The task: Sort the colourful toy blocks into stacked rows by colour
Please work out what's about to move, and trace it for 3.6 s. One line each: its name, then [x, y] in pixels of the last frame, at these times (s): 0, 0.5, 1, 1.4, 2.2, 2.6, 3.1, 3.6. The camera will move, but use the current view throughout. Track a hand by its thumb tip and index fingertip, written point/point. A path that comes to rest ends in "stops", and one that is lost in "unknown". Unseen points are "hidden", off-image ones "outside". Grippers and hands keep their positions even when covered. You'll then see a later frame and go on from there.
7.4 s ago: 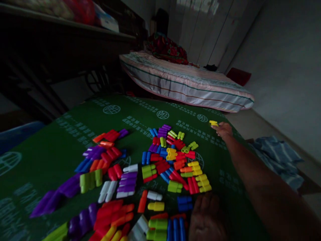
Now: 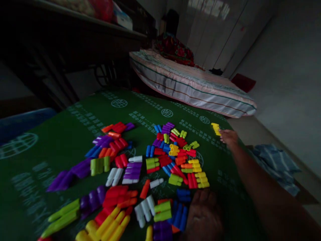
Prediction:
long yellow three-peg block: [113, 226] [113, 226] [169, 165] [224, 140] [221, 136] [221, 135] [222, 137] [223, 139]
right hand: [220, 131]/[221, 133] [146, 208]/[144, 200] [169, 172]/[162, 161] [221, 143]/[224, 141] [219, 138]/[222, 137] [219, 138]/[223, 137] [218, 137]/[222, 136] [170, 154]/[170, 149]

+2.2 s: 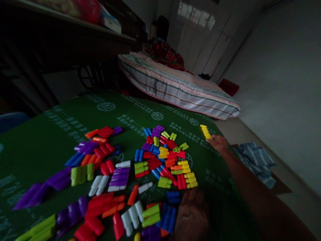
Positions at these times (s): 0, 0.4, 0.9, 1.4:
right hand: [207, 140]/[209, 139] [207, 139]/[210, 138] [206, 139]/[209, 138] [158, 158]/[159, 153]

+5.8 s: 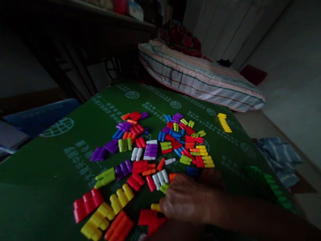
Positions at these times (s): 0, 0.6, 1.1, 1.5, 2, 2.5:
long yellow single-peg block: [156, 208] [193, 154] [210, 129] [212, 136] [217, 126] [220, 118]
right hand: [165, 203]/[171, 212] [161, 213]/[163, 214] [208, 133]/[206, 129] [209, 140]/[209, 135] unknown

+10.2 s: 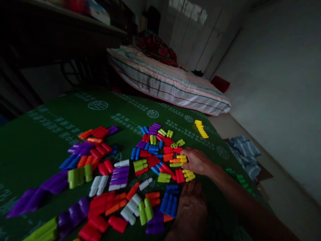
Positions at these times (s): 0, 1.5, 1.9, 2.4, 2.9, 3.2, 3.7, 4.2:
yellow three-peg block: [183, 159] [192, 164] [197, 167] [197, 164] [207, 134] [204, 129] stops
left hand: [206, 202]/[203, 195] [207, 207]/[204, 198] [210, 208]/[205, 200] [208, 206]/[204, 196] [205, 201]/[204, 195] [208, 210]/[203, 194] [203, 208]/[203, 196] [205, 207]/[205, 198]
right hand: [183, 166]/[179, 156] [191, 166]/[186, 157] [195, 161]/[197, 163] [201, 172]/[193, 161] [206, 138]/[207, 132] [203, 132]/[204, 128] stops

